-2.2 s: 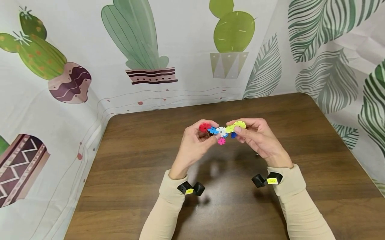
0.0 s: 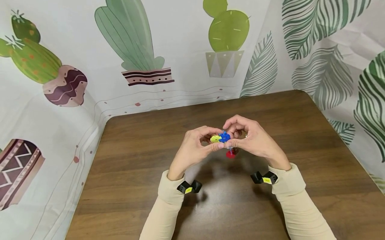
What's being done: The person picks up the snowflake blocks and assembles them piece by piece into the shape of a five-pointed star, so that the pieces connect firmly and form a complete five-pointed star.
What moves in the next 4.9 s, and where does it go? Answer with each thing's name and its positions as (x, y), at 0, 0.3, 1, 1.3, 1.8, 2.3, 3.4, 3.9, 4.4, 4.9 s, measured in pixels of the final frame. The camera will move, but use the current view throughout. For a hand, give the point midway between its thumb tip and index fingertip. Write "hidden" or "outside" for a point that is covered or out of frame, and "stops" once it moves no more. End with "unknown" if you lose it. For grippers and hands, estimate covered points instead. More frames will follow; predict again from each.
multicolored snowflake block chain: (224, 141) (222, 141) (202, 134) (202, 135) (203, 136) (203, 135) (206, 137) stops
left hand: (225, 140) (221, 138) (199, 129) (199, 130) (200, 131) (200, 131) (203, 133) (207, 137) (209, 136) (210, 134)
right hand: (226, 137) (227, 131) (225, 130) (224, 131) (222, 135) (225, 129) (222, 130) (221, 133) stops

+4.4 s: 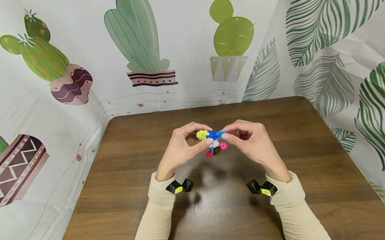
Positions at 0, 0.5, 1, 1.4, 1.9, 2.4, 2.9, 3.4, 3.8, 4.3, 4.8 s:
multicolored snowflake block chain: (211, 141) (212, 140) (212, 137) (221, 141) (218, 146) (212, 142) (211, 141) (210, 143) (209, 146) (211, 150) (213, 152)
light blue snowflake block: (221, 135) (220, 133) (220, 131) (219, 133) (217, 137) (210, 134) (208, 133) (207, 134) (207, 136) (214, 143) hidden
yellow, white and pink snowflake block cluster: (251, 138) (251, 138) (251, 138) (251, 138) (251, 138) (251, 138) (251, 138) (247, 135) (241, 127) (225, 143) (223, 145)
left hand: (212, 138) (214, 136) (211, 132) (216, 138) (215, 139) (207, 134) (205, 133) (205, 133) (207, 135) (213, 141) (213, 145)
right hand: (223, 137) (223, 135) (224, 135) (225, 136) (221, 140) (259, 120) (251, 133) (250, 135) (242, 127) (226, 143) (223, 145)

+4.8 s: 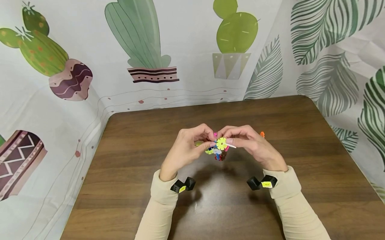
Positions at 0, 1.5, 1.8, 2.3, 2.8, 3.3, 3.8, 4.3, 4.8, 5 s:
multicolored snowflake block chain: (214, 151) (213, 151) (214, 150) (212, 149) (213, 149) (214, 146) (224, 148) stops
yellow, white and pink snowflake block cluster: (225, 144) (225, 140) (224, 138) (223, 136) (223, 136) (222, 133) (221, 133) (218, 135) (215, 139) (214, 139)
left hand: (215, 144) (214, 143) (213, 140) (210, 138) (211, 138) (211, 136) (217, 131) (216, 133) (222, 142) (221, 142)
right hand: (225, 144) (227, 135) (225, 138) (228, 138) (228, 138) (227, 132) (228, 130) (228, 135) (225, 138) (225, 139)

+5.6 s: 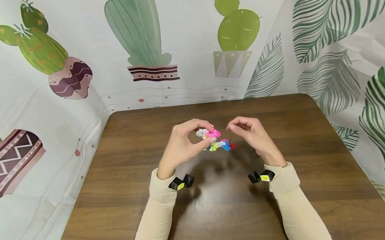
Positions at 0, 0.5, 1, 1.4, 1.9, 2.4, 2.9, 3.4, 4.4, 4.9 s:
multicolored snowflake block chain: (216, 145) (204, 142) (206, 144) (208, 146) (209, 146) (211, 147) (212, 152) (213, 150) (217, 148) (221, 148)
yellow, white and pink snowflake block cluster: (206, 134) (195, 130) (199, 133) (199, 133) (200, 134) (202, 135) (204, 137) (204, 137) (206, 137) (208, 135)
pink snowflake block: hidden (223, 143) (226, 142) (228, 134) (228, 130) (221, 136) (219, 138) (218, 138) (219, 137) (225, 135)
left hand: (215, 136) (205, 132) (207, 135) (208, 135) (210, 136) (211, 138) (214, 140) (214, 143) (215, 141) (217, 139)
right hand: (229, 129) (226, 139) (227, 143) (230, 133) (230, 130) (226, 136) (224, 139) (223, 140) (224, 139) (228, 140)

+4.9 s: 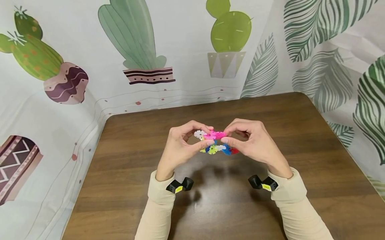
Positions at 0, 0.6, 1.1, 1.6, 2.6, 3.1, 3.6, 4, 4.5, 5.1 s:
yellow, white and pink snowflake block cluster: (203, 135) (202, 140) (197, 138) (196, 138) (195, 138) (195, 138) (195, 138) (197, 139) hidden hidden
pink snowflake block: (219, 135) (215, 138) (209, 138) (207, 138) (205, 138) (205, 137) (206, 137) (207, 138) (209, 141) (210, 147)
blue and orange snowflake block cluster: (258, 136) (258, 136) (258, 136) (258, 136) (258, 135) (245, 125) (237, 133) (229, 141) (226, 146) (226, 149)
left hand: (212, 139) (215, 140) (215, 141) (213, 141) (212, 139) (211, 139) (213, 140) (214, 142) (216, 145) (216, 151)
right hand: (223, 140) (220, 142) (229, 136) (261, 124) (259, 135) (247, 126) (239, 132) (230, 141) (227, 145) (227, 147)

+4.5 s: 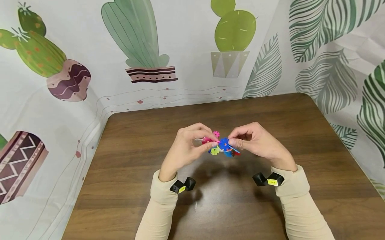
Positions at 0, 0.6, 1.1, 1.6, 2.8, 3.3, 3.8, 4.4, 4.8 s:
blue and orange snowflake block cluster: (228, 146) (228, 149) (226, 149) (224, 135) (221, 133) (220, 128) (220, 130) (216, 137) (216, 138)
left hand: (218, 145) (218, 151) (219, 151) (215, 144) (210, 140) (212, 137) (213, 135) (220, 134) (222, 141)
right hand: (230, 146) (229, 147) (227, 143) (232, 131) (225, 133) (226, 132) (228, 133) (223, 140) (223, 140)

